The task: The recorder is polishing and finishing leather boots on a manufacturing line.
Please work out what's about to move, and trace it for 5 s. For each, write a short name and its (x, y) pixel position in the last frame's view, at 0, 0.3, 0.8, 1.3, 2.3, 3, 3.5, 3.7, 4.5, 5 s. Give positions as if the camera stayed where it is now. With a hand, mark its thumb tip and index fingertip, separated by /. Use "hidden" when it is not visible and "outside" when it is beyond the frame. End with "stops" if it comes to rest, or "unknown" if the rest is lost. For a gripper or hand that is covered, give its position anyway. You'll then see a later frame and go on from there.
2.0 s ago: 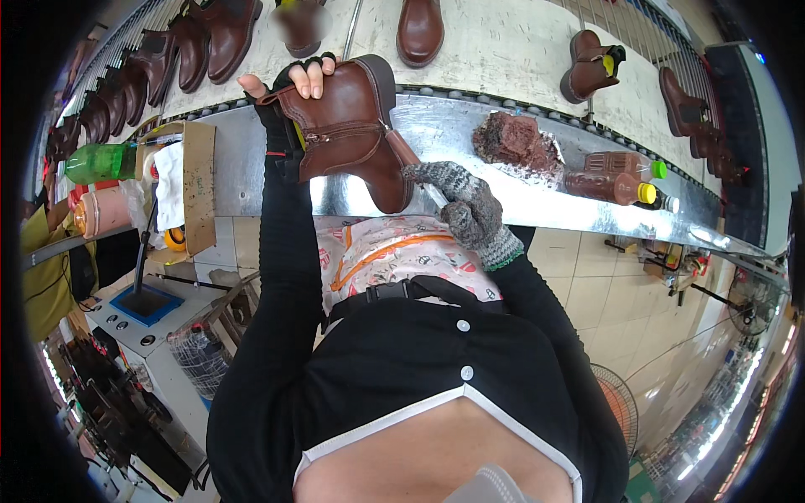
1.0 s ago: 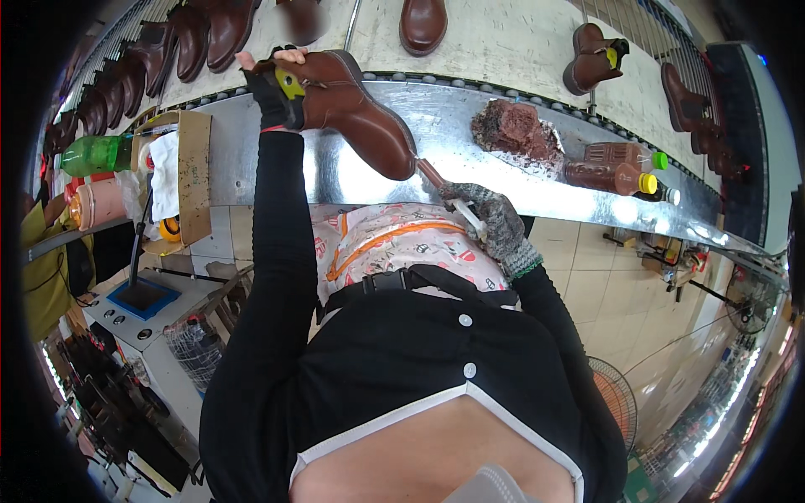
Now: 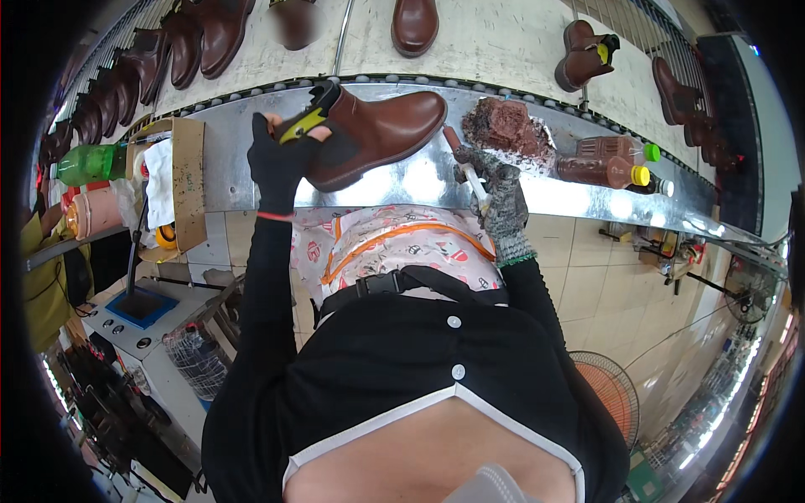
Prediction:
brown leather ankle boot: (365, 132) (386, 149) (405, 145) (415, 127) (490, 19) (491, 16) (500, 22) stops
brown leather ankle boot: (414, 25) (414, 25) (414, 25) (414, 25) (414, 25) (414, 25) (414, 25) (414, 25) (411, 23) (369, 132)
syringe applicator with brown paste: (464, 161) (455, 163) (483, 209) (502, 220) (498, 180) (497, 187) (497, 188) (497, 187) (497, 182) (498, 177)
left hand: (320, 126)/(280, 124) (353, 185)/(330, 164) (388, 184)/(381, 163) (387, 142)/(399, 143) (509, 21)/outside (494, 79)/(490, 76) (491, 90)/(486, 70) (468, 81)/(466, 60) (402, 22)/(388, 24) (355, 143)/(339, 114)
right hand: (484, 164)/(461, 158) (468, 184)/(451, 161) (500, 225)/(480, 211) (523, 255)/(500, 224) (478, 189)/(491, 172) (478, 194)/(488, 177) (478, 194)/(487, 177) (477, 195)/(487, 178) (479, 189)/(487, 175) (481, 184)/(491, 170)

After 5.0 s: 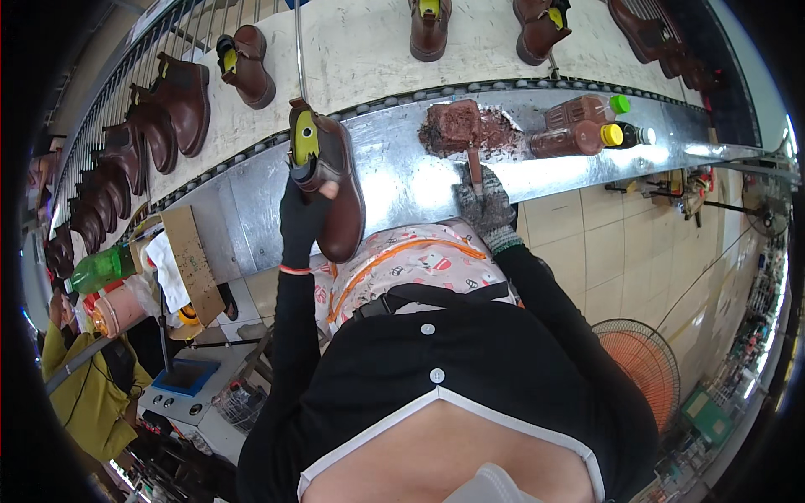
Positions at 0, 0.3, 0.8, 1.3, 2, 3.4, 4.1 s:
brown leather ankle boot: (330, 179) (324, 193) (306, 201) (295, 222) (310, 229) (273, 188) (290, 176)
syringe applicator with brown paste: (475, 174) (474, 194) (482, 182) (497, 194) (444, 203) (383, 197) (411, 201)
left hand: (327, 187)/(306, 163) (253, 115)/(291, 95) (207, 168)/(290, 168) (218, 240)/(310, 210) (226, 256)/(319, 225) (181, 178)/(235, 165) (190, 157)/(237, 136)
right hand: (460, 187)/(466, 169) (461, 207)/(478, 176) (482, 193)/(499, 167) (500, 202)/(500, 183) (476, 247)/(437, 212) (402, 219)/(388, 199) (440, 188)/(412, 196)

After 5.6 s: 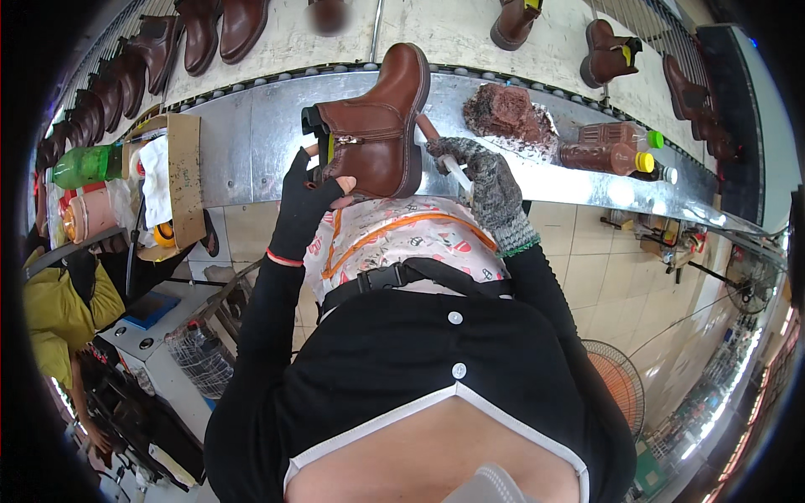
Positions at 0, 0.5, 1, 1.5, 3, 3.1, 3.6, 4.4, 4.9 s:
brown leather ankle boot: (380, 128) (387, 127) (394, 113) (399, 89) outside stops
syringe applicator with brown paste: (443, 151) (466, 182) (490, 208) (501, 185) (503, 168) (506, 167) (491, 171) (472, 154) (480, 160)
left hand: (350, 178)/(331, 150) (377, 190)/(367, 156) (392, 159)/(391, 138) (378, 117)/(387, 98) (417, 126)/(412, 98) (419, 126)/(413, 98) (417, 109)/(403, 89) (181, 185)/(169, 185) (163, 195)/(157, 190)
right hand: (452, 167)/(436, 148) (490, 184)/(463, 179) (510, 234)/(490, 212) (501, 227)/(518, 170) (490, 169)/(492, 159) (489, 169)/(494, 159) (497, 166)/(483, 156) (472, 178)/(474, 161) (433, 176)/(429, 167)

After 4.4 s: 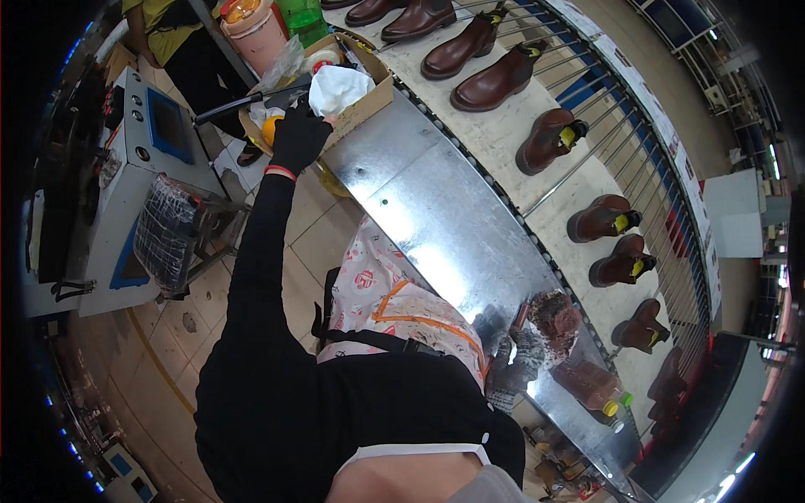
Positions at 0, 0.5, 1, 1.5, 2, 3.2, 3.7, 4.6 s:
small dark bottle with label: hidden hidden (496, 248) (519, 302) (528, 296) (520, 291) (516, 287) (527, 294)
small black bottle cap: hidden hidden (499, 228) (540, 289) (537, 278) (527, 272) (523, 268) (517, 253)
left hand: (328, 118)/(319, 105) (301, 100)/(300, 91) (482, 266)/(497, 234) (540, 293)/(549, 292) (533, 278)/(548, 275) (528, 277)/(532, 270) (531, 272)/(532, 265) (514, 236)/(527, 245)
right hand: (505, 339)/(515, 331) (477, 313)/(478, 305) (516, 288)/(514, 261) (517, 307)/(508, 289) (532, 298)/(524, 277) (524, 295)/(518, 276) (514, 291)/(515, 272) (540, 309)/(532, 285)

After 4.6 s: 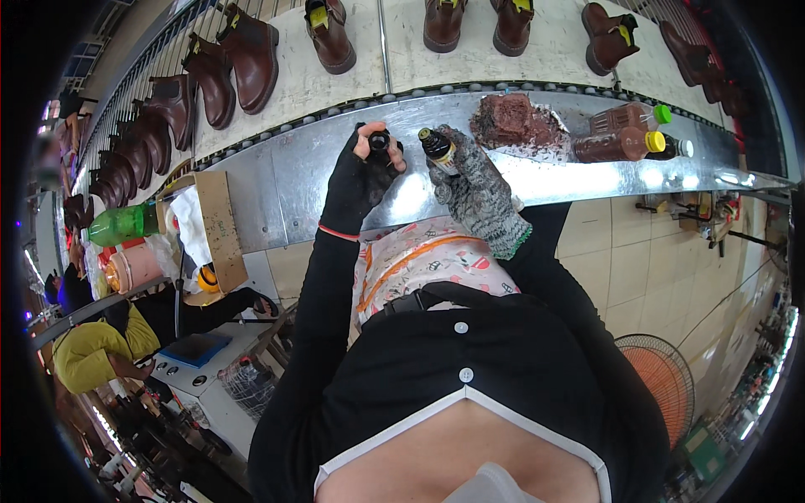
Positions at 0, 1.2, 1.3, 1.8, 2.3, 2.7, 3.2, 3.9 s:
small dark bottle with label: (439, 148) (427, 129) (421, 128) (409, 111) (386, 103) (392, 97) (370, 105) (367, 96)
small black bottle cap: (379, 141) (348, 130) (341, 125) (321, 115) (305, 114) stops
left hand: (355, 137)/(379, 124) (323, 131)/(348, 111) (315, 127)/(340, 103) (301, 118)/(322, 89) (284, 119)/(309, 91) (283, 117)/(307, 85) (282, 119)/(304, 92) (279, 119)/(304, 94)
right hand: (461, 146)/(437, 135) (430, 144)/(429, 110) (430, 136)/(422, 112) (412, 127)/(413, 89) (382, 122)/(379, 74) (399, 107)/(397, 72) (366, 122)/(358, 81) (368, 115)/(356, 72)

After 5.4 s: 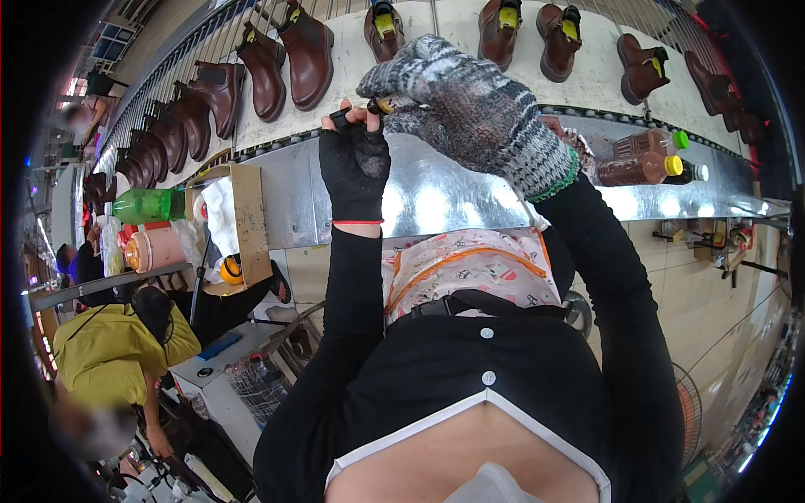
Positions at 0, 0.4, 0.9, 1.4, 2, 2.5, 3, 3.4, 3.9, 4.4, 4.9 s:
small dark bottle with label: (387, 106) (413, 89) (398, 87) (417, 67) (394, 66) (412, 78) (425, 74) (423, 80) (470, 114) (462, 137) hidden
small black bottle cap: (340, 119) (289, 88) (301, 51) (329, 47) (310, 66) (370, 68) (395, 63) (394, 73) (431, 106) hidden hidden
left hand: (318, 120)/(345, 104) (260, 98)/(292, 55) (260, 57)/(299, 15) (299, 57)/(321, 21) (282, 72)/(309, 38) (359, 73)/(366, 58) (389, 65)/(393, 43) (392, 76)/(389, 58) (448, 120)/(420, 93) (437, 159)/(421, 144) (198, 236)/(197, 245)
right hand: (400, 107)/(377, 81) (444, 84)/(423, 66) (427, 83)/(409, 61) (451, 65)/(433, 46) (417, 68)/(405, 46) (435, 82)/(425, 60) (446, 71)/(442, 55) (445, 79)/(442, 59) (474, 116)/(469, 92) (460, 122)/(464, 129) (418, 149)/(407, 148)

